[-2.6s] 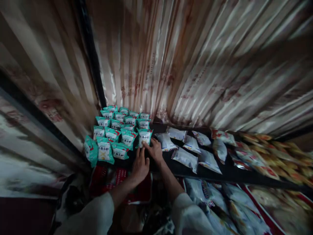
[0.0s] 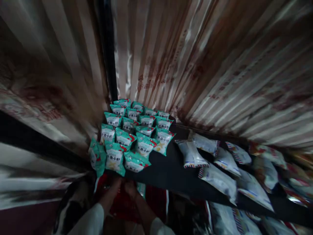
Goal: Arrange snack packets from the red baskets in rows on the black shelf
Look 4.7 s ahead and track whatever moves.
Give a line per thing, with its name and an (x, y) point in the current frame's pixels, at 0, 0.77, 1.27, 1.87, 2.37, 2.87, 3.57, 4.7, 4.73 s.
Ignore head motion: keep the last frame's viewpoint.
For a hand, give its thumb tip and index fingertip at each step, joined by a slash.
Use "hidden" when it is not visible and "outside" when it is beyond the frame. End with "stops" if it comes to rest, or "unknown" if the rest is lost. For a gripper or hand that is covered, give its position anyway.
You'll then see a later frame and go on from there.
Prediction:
teal snack packet: hidden hidden (130, 221) outside (174, 165) (170, 157) (167, 156) stops

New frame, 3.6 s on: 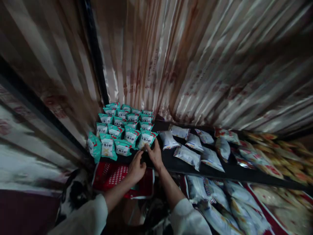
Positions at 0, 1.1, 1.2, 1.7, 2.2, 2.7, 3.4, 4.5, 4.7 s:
teal snack packet: hidden hidden hidden (131, 173) (126, 176) (128, 179) (149, 155) (142, 149) (142, 149)

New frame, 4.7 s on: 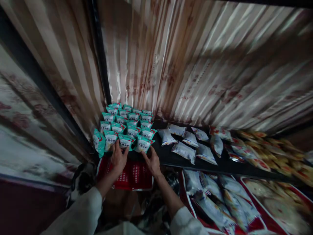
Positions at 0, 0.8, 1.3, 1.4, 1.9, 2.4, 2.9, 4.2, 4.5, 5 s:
left hand: (127, 147)/(119, 140) (129, 148)/(122, 139) (130, 149)/(122, 141) (131, 150)/(122, 141) (130, 150)/(123, 143) (130, 150)/(123, 143) (129, 148)/(122, 142) (129, 151)/(121, 142) (124, 156)/(121, 148) (128, 149)/(122, 143)
right hand: (143, 151)/(148, 145) (143, 152)/(148, 144) (145, 150)/(151, 143) (145, 150)/(151, 143) (154, 137)/(154, 131) (135, 128)/(133, 125) (133, 125)/(132, 125) (147, 154)/(153, 147) (144, 153)/(151, 146) (144, 150)/(149, 143)

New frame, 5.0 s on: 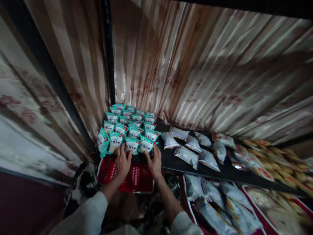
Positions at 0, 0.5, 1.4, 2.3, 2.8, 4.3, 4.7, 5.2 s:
left hand: (130, 151)/(125, 144) (130, 150)/(126, 146) (130, 152)/(127, 148) (129, 151)/(128, 145) (130, 151)/(127, 144) (118, 153)/(114, 145) (118, 150)/(116, 142) (117, 153)/(115, 145)
right hand: (146, 152)/(152, 146) (146, 151)/(153, 143) (145, 147)/(153, 140) (145, 146)/(157, 138) (144, 147)/(157, 138) (134, 149)/(139, 139) (134, 149)/(137, 140) (133, 149)/(136, 140)

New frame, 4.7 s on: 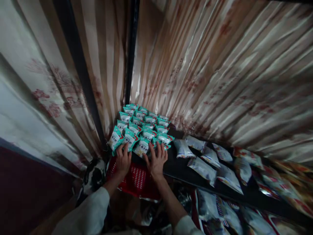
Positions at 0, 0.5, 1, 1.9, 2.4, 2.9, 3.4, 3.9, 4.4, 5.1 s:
teal snack packet: (159, 146) (159, 146) (160, 146) (158, 142) (158, 144) (158, 146) (157, 152) stops
left hand: (129, 151)/(128, 143) (128, 155)/(127, 146) (129, 150)/(125, 141) (131, 147)/(127, 139) (130, 148)/(125, 139) (133, 149)/(126, 141) (142, 172)/(142, 161) (156, 196)/(159, 187) (167, 204)/(171, 199) (182, 182)/(188, 178)
right hand: (146, 153)/(149, 144) (144, 153)/(148, 144) (144, 153)/(148, 143) (145, 149)/(149, 140) (145, 151)/(149, 141) (149, 156)/(153, 145) (160, 172)/(159, 161) (190, 179)/(186, 169) (199, 180)/(194, 170) (198, 162)/(196, 155)

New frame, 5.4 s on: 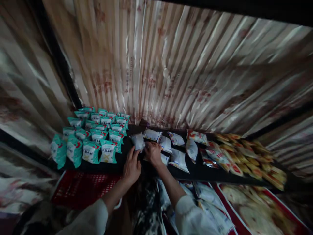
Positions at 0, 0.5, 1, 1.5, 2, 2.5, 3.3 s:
white snack packet with striped ends: (138, 142) (136, 140) (134, 138) (139, 134) (138, 128) (137, 128) (136, 123)
left hand: (137, 161)/(139, 150) (137, 147)/(135, 139) (133, 141)/(129, 138) (137, 133)/(136, 130) (140, 134)/(136, 126) (134, 139)/(135, 133) (134, 135)/(133, 130)
right hand: (146, 147)/(145, 144) (142, 141)/(142, 140) (149, 141)/(149, 140) (146, 140)/(145, 128) (145, 133)/(143, 133) (139, 129)/(142, 128) (136, 127)/(141, 121)

